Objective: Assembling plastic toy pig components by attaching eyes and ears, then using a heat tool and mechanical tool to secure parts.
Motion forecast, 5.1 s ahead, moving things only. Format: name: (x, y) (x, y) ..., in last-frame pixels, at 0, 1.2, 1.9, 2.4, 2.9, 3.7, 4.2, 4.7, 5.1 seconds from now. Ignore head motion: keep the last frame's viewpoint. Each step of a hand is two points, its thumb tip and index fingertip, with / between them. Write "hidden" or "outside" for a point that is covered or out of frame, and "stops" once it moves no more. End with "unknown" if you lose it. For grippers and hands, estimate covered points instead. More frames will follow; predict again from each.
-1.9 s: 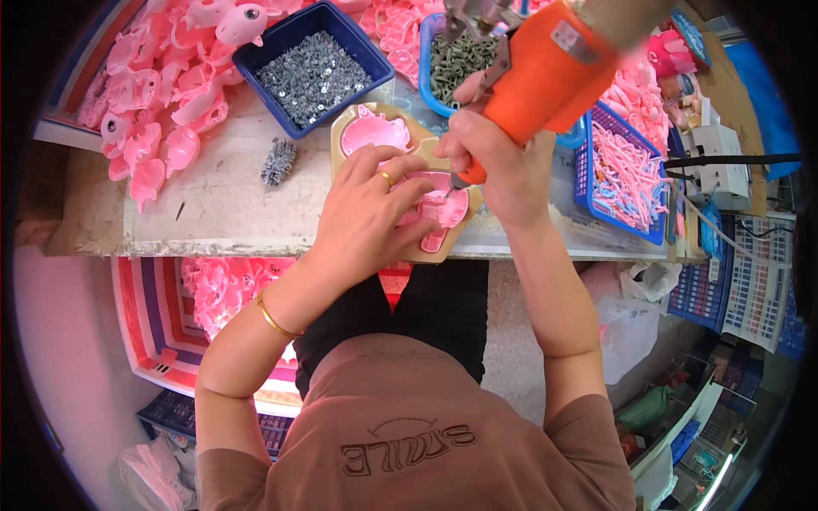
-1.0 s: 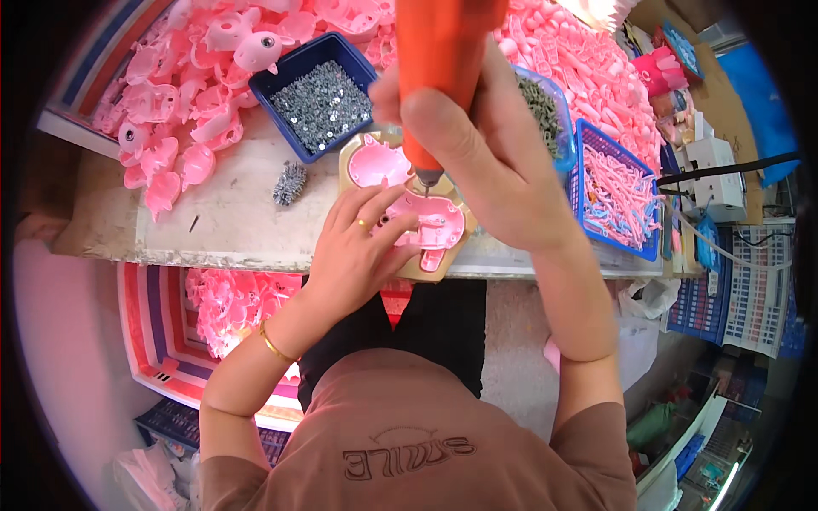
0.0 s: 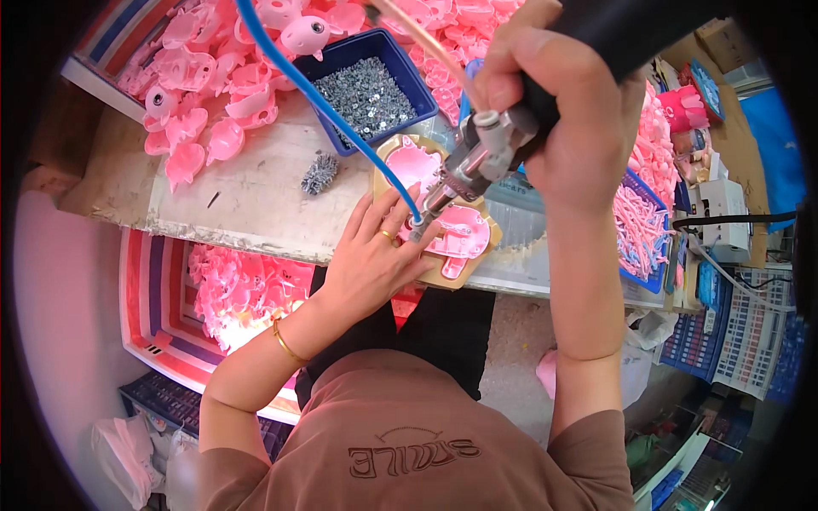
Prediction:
black screw gun with blue hose: (556, 89) (517, 37) stops
pink toy body shell: hidden hidden hidden hidden hidden (205, 117) (228, 112) (425, 204) (435, 213)
pink toy leg: hidden hidden (536, 232) (489, 241) (459, 242) (453, 264) stops
pink toy leg: hidden hidden hidden hidden (567, 94) (410, 247) stops
left hand: (423, 264)/(432, 229) (231, 320)/(229, 275) (487, 257)/(501, 230) (441, 276)/(464, 253) (441, 294)/(455, 269) (204, 104)/(195, 86) (269, 162)/(269, 136) (442, 272)/(466, 235) (430, 253)/(441, 196)
right hand: (542, 11)/outside (556, 81)/(558, 81) (524, 253)/(509, 218) (597, 112)/(600, 111) (579, 101)/(575, 93) (412, 230)/(412, 214) (456, 219)/(453, 208) (502, 224)/(501, 205) (468, 262)/(475, 210)

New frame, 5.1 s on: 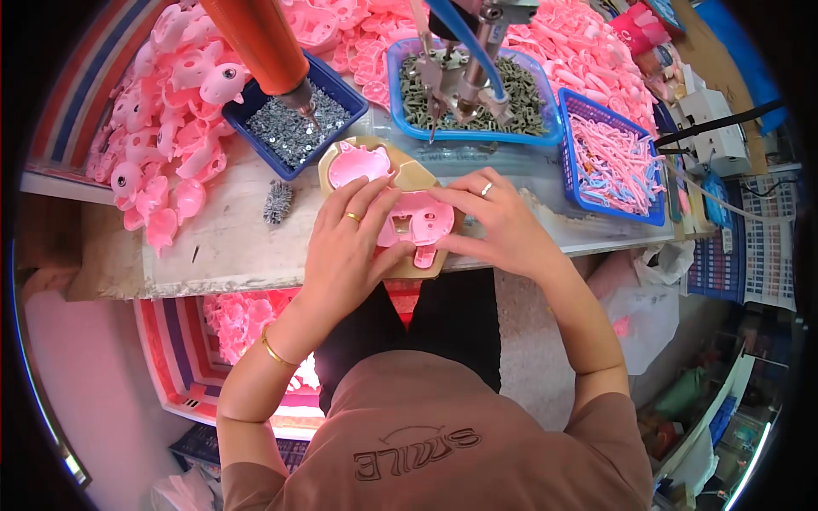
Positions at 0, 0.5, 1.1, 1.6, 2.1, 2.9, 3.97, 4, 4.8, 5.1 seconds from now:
pink toy body shell: (396, 207) (394, 208) (397, 201) (392, 202) (392, 202) (392, 202) (374, 204) (372, 205) (380, 204) (380, 206)
small gray plastic clip: hidden hidden (517, 109) (482, 193) (450, 186) (434, 213) (363, 221) (362, 221) (369, 221) (370, 224)
thin pink plastic rod: hidden hidden hidden hidden (621, 150) (451, 213) (382, 223) stops
left hand: (403, 247)/(395, 189) (399, 247)/(396, 204) (417, 232)/(412, 184) (438, 208)/(444, 184) (414, 195)/(422, 177) (421, 194)/(430, 195) (323, 190)/(331, 179) (329, 198)/(333, 186) (369, 250)/(378, 224) (373, 248)/(366, 217)
right hand: (444, 246)/(434, 192) (480, 157)/(475, 144) (504, 107)/(505, 112) (566, 154)/(568, 156) (615, 153)/(615, 152) (454, 218)/(462, 207) (388, 230)/(391, 214) (387, 230)/(391, 215) (390, 226)/(395, 216) (392, 223)/(394, 215)

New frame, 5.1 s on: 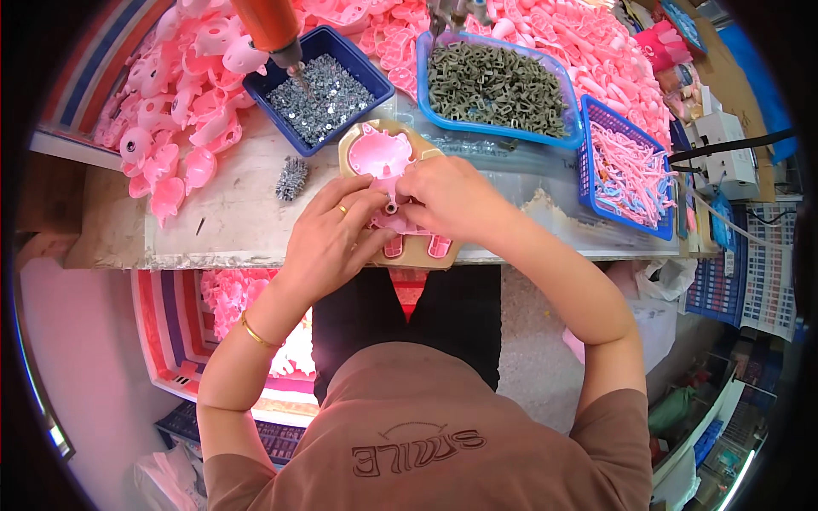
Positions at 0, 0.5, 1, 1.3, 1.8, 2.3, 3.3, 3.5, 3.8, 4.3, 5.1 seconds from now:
orange electric screwdriver: (267, 22) (267, 22) (267, 22) (267, 22) (267, 22) (267, 22) outside outside outside (467, 20) (525, 78)
thin pink plastic rod: (397, 204) (394, 204) (403, 204) (409, 205) (418, 205) (415, 206) (406, 206) (406, 206) (406, 206) hidden hidden
left hand: (386, 234)/(382, 201) (385, 235)/(382, 201) (383, 234)/(387, 191) (384, 238)/(383, 210) (385, 237)/(387, 215) (387, 238)/(385, 216) (336, 113)/(335, 104) (336, 115)/(332, 111) (384, 184)/(376, 178) (411, 203)/(397, 199) (427, 235)/(434, 207)
right hand: (406, 211)/(409, 203) (400, 210)/(405, 202) (402, 213)/(408, 203) (404, 213)/(409, 204) (439, 211)/(444, 202) (443, 214)/(448, 208) (300, 43)/(323, 12) (329, 44)/(337, 16) (349, 71)/(335, 44) (373, 94)/(358, 65) (452, 124)/(447, 104)

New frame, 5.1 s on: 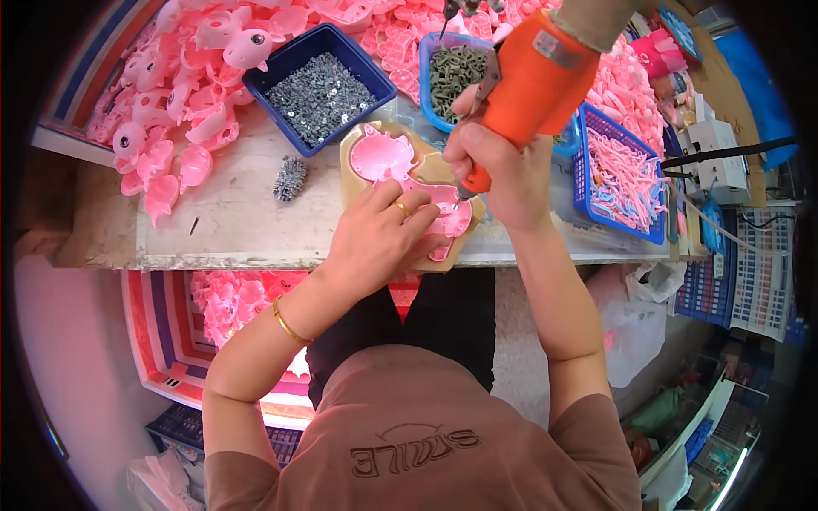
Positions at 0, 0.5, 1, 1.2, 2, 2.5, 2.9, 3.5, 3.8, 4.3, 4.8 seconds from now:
orange electric screwdriver: (534, 87) (525, 103) (430, 15) outside stops
black screw gun with blue hose: (467, 8) (467, 8) (467, 8) (467, 8) (518, 45) (514, 52) outside stops
pink toy body shell: (415, 194) (415, 194) (412, 196) (409, 196) (415, 204) (418, 199) (300, 276) hidden hidden hidden hidden
pink toy leg: (441, 250) (441, 250) (441, 250) (441, 250) (441, 250) (441, 250) (333, 332) hidden hidden hidden hidden
pink toy leg: hidden hidden hidden hidden hidden hidden hidden (580, 81) (592, 94) (499, 200) (435, 229)
left hand: (426, 238)/(435, 209) (427, 234)/(425, 215) (407, 239)/(412, 209) (398, 242)/(407, 212) (412, 240)/(418, 210) (403, 244)/(409, 217) (269, 328)/(263, 323) (307, 298)/(306, 259) (416, 282)/(436, 249) (479, 247)/(510, 212) (429, 276)/(439, 246)
right hand: (461, 129)/(455, 109) (447, 152)/(453, 118) (441, 59)/outside outside outside outside outside (574, 87)/(580, 84) (604, 95)/(591, 80) (534, 162)/(509, 149) (621, 93)/(625, 83)

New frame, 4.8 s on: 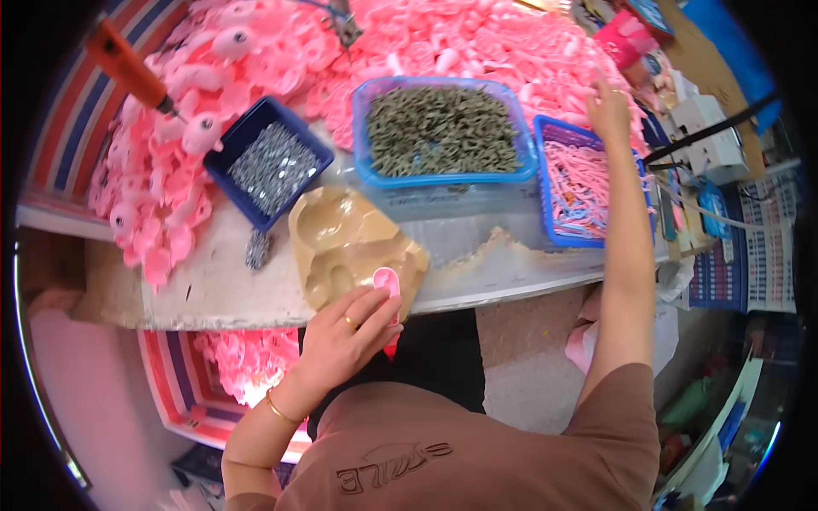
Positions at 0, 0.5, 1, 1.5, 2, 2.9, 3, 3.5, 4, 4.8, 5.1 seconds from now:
pink toy body shell: hidden hidden (174, 201) (173, 200) (154, 236) (347, 266) (350, 263) (360, 257) stops
pink toy leg: (386, 285) (390, 276) (391, 286) (393, 285) (387, 284) (389, 305) stops
pink toy leg: hidden (341, 285) (337, 289) (337, 302) (337, 302) (337, 302) (337, 302) hidden hidden hidden hidden
left hand: (390, 328)/(390, 302) (358, 318)/(356, 291) (360, 314)/(357, 286) (183, 199)/(173, 189) (94, 232)/(110, 217) (350, 305)/(322, 239) (358, 301)/(333, 236) (384, 291)/(372, 238) (382, 293)/(379, 243) stops
right hand: (584, 92)/(587, 80) (407, 303)/(405, 295) (396, 302)/(397, 288) (391, 301)/(392, 294) (383, 308)/(381, 299) (423, 271)/(401, 265) (412, 281)/(392, 256) (410, 291)/(396, 256) (409, 291)/(397, 256) (417, 194)/(411, 173) (395, 156)/(397, 149)

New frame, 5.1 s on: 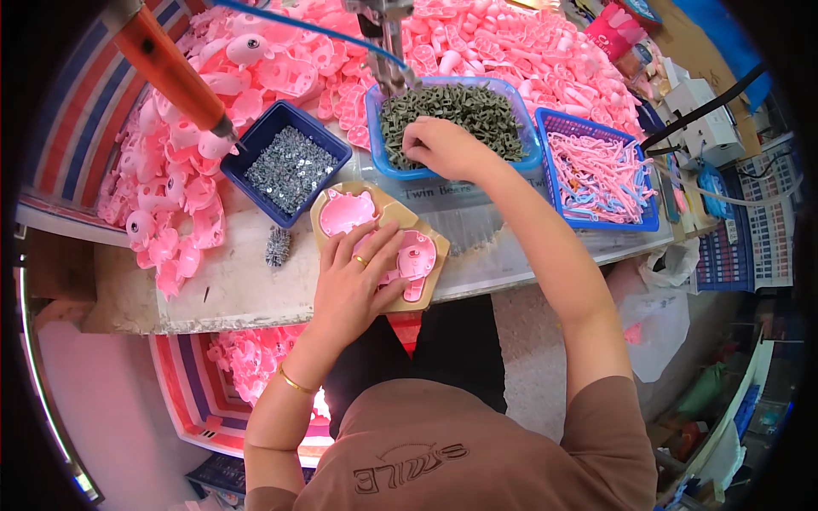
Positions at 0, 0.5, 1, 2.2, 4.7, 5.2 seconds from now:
orange electric screwdriver: (166, 70) (166, 70) (166, 70) (166, 70) (166, 70) (141, 96)
pink toy body shell: (381, 240) (377, 239) (377, 239) (377, 239) (377, 240) (362, 271)
small gray plastic clip: (412, 144) (400, 228) (411, 243) (410, 259) (367, 258) hidden
thin pink plastic rod: hidden hidden (549, 161) (429, 259) (389, 252) hidden
left hand: (399, 283)/(400, 235) (422, 257)/(417, 213) (412, 246)/(416, 232) (398, 239)/(406, 246) (362, 286)/(364, 263) (275, 209)/(266, 180)
right hand: (408, 151)/(409, 144) (423, 227)/(418, 219) (547, 168)/(550, 164) (439, 269)/(442, 255) (412, 258)/(417, 252) (166, 177)/(181, 90)

